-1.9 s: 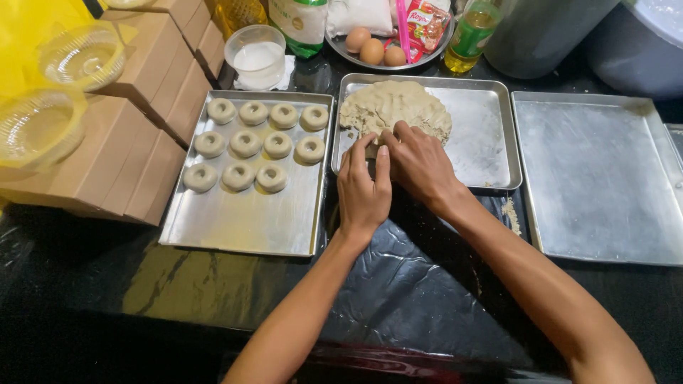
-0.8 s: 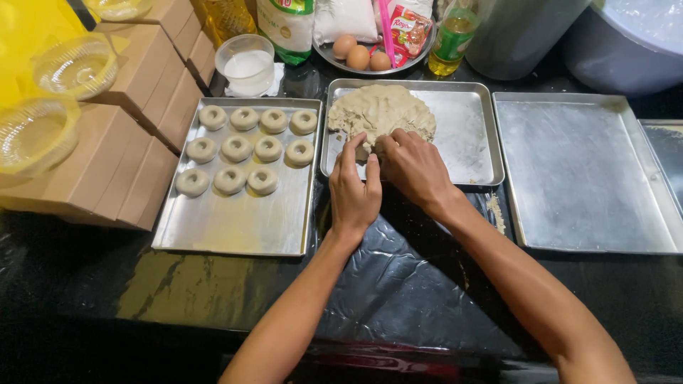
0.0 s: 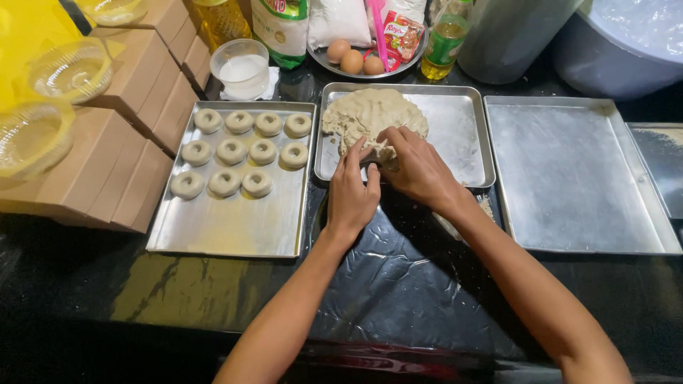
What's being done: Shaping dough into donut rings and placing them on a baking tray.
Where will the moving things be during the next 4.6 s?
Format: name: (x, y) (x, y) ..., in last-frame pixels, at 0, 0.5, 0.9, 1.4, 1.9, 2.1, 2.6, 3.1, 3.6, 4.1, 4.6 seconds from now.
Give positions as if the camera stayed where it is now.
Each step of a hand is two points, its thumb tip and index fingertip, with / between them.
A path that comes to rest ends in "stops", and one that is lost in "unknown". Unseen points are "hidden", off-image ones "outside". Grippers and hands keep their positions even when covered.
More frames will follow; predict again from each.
small piece of beige dough: (384, 153) (394, 162) (401, 164) (432, 141) (437, 147) (435, 143) (427, 156) (411, 161) (429, 152) (428, 161) (432, 159)
left hand: (372, 166)/(364, 136) (377, 163)/(372, 138) (378, 164)/(374, 139) (378, 163)/(377, 143) (376, 160)/(372, 143) (377, 161)/(373, 143) (379, 161)/(378, 149) (388, 165)/(388, 155) (384, 164)/(386, 154) (387, 166)/(385, 154) (396, 168)/(392, 155)
right hand: (383, 169)/(382, 139) (386, 170)/(395, 150) (391, 174)/(399, 157) (412, 152)/(419, 139) (431, 130)/(421, 140) (416, 151)/(423, 141) (415, 170)/(419, 149) (413, 159)/(418, 160) (417, 154)/(423, 146) (420, 142)/(413, 154) (428, 129)/(437, 160)

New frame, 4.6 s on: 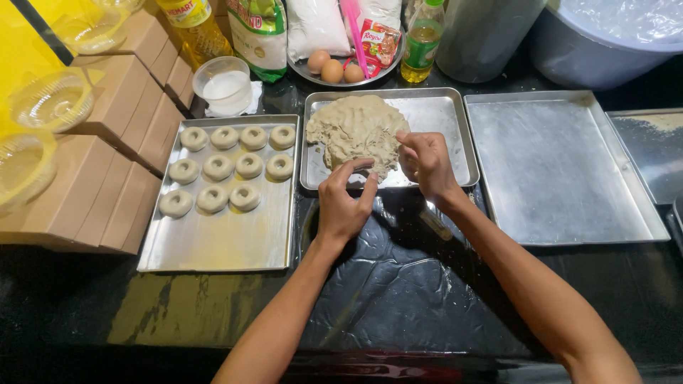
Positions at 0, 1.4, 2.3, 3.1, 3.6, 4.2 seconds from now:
small piece of beige dough: (410, 163) (369, 184) (384, 190) (381, 179) stops
left hand: (374, 175)/(370, 162) (366, 167)/(382, 179) (377, 175)/(394, 188) (390, 186)/(393, 178) (395, 198)/(394, 185) (391, 201)/(392, 188)
right hand: (403, 134)/(414, 163) (386, 185)/(387, 158) (396, 181)/(407, 184) (406, 166)/(406, 166) (395, 180)/(387, 166) (398, 186)/(378, 158)

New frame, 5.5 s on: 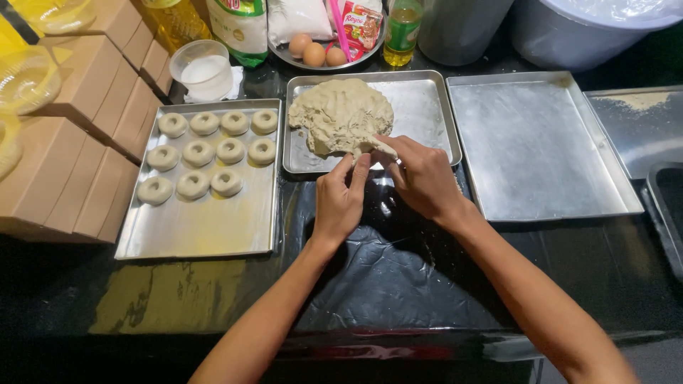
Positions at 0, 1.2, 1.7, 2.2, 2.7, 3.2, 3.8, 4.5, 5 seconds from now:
small piece of beige dough: (372, 149) (372, 187) (371, 181) (372, 182) (377, 184) (365, 164) (366, 171) (364, 180) (363, 182)
left hand: (366, 157)/(364, 166) (370, 166)/(373, 165) (357, 154)/(362, 165) (363, 160)/(365, 162) (370, 166)/(373, 166) (351, 151)/(349, 137) (361, 164)/(359, 159) (363, 164)/(365, 160) (375, 176)/(374, 173)
right hand: (385, 162)/(378, 134) (377, 177)/(376, 186) (377, 159)/(383, 173) (373, 162)/(381, 180) (378, 158)/(372, 173) (373, 180)/(370, 177) (381, 155)/(381, 179) (369, 186)/(375, 185) (372, 186)/(377, 181)

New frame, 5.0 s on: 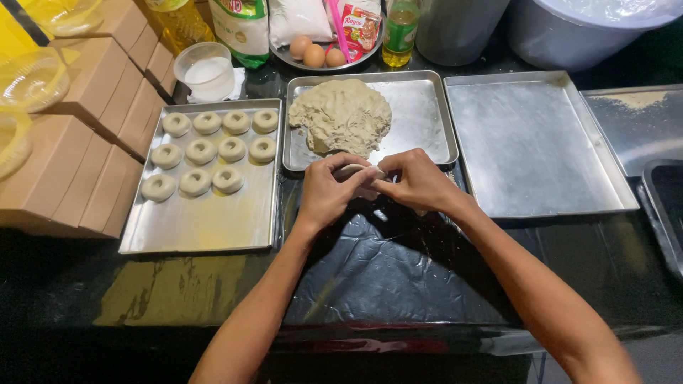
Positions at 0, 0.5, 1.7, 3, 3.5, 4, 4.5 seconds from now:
small piece of beige dough: (361, 178) (361, 175) (374, 171) (372, 164) stops
left hand: (372, 173)/(372, 170) (360, 158)/(356, 150) (364, 170)/(365, 166) (367, 169)/(366, 154) (370, 176)/(358, 140) (368, 177)/(358, 142) (360, 161)/(359, 145)
right hand: (370, 182)/(375, 178) (370, 175)/(369, 174) (376, 164)/(373, 174) (378, 168)/(372, 164) (378, 171)/(376, 161) (383, 170)/(373, 162) (381, 164)/(373, 160)

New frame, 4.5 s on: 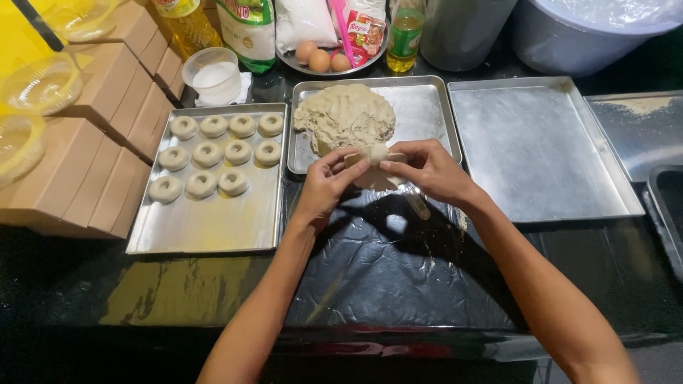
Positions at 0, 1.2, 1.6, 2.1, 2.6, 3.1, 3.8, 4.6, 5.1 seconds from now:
small piece of beige dough: (375, 166) (363, 173) (366, 175) (364, 172) (355, 164) (291, 158) (260, 167) (265, 164) (266, 164)
left hand: (363, 165)/(363, 149) (341, 157)/(378, 157) (354, 159)/(384, 167) (330, 146)/(377, 154) (355, 160)/(361, 154) (288, 154)/(287, 145) (223, 160)/(249, 149) (228, 158)/(255, 147) (226, 155)/(258, 144)
right hand: (384, 168)/(376, 164) (372, 198)/(376, 167) (365, 202)/(378, 162) (390, 162)/(385, 160) (383, 152)/(382, 140) (347, 125)/(342, 128) (215, 112)/(205, 77) (220, 78)/(214, 72) (204, 82)/(209, 61)

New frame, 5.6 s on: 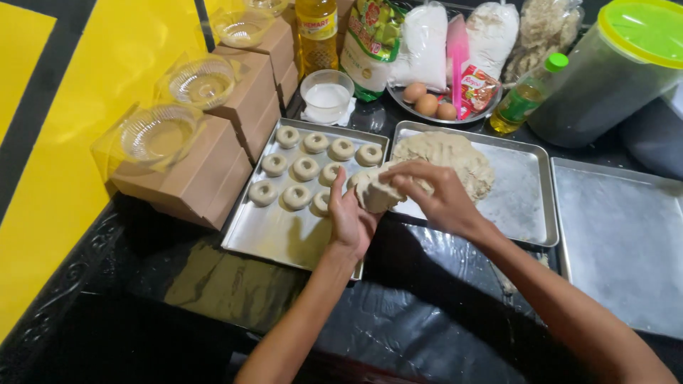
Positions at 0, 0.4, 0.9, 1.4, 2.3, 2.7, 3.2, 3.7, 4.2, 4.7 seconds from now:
small piece of beige dough: (378, 189) (447, 213) (451, 211) (455, 215) (430, 211) (434, 212) (452, 225) stops
left hand: (338, 170)/(387, 170) (401, 193)/(448, 187) (399, 192)/(448, 182) (395, 193)/(453, 197) (381, 191)/(433, 181) (386, 192)/(438, 186) (410, 199)/(460, 206) (414, 201)/(459, 206) (424, 206)/(455, 207) (430, 206)/(457, 205)
right hand: (397, 181)/(385, 177) (444, 277)/(439, 244) (442, 276)/(439, 227) (426, 285)/(430, 227) (449, 256)/(462, 208) (451, 254)/(461, 208) (482, 228)/(477, 209) (479, 235)/(479, 217) (480, 233)/(482, 230) (481, 232)/(481, 222)

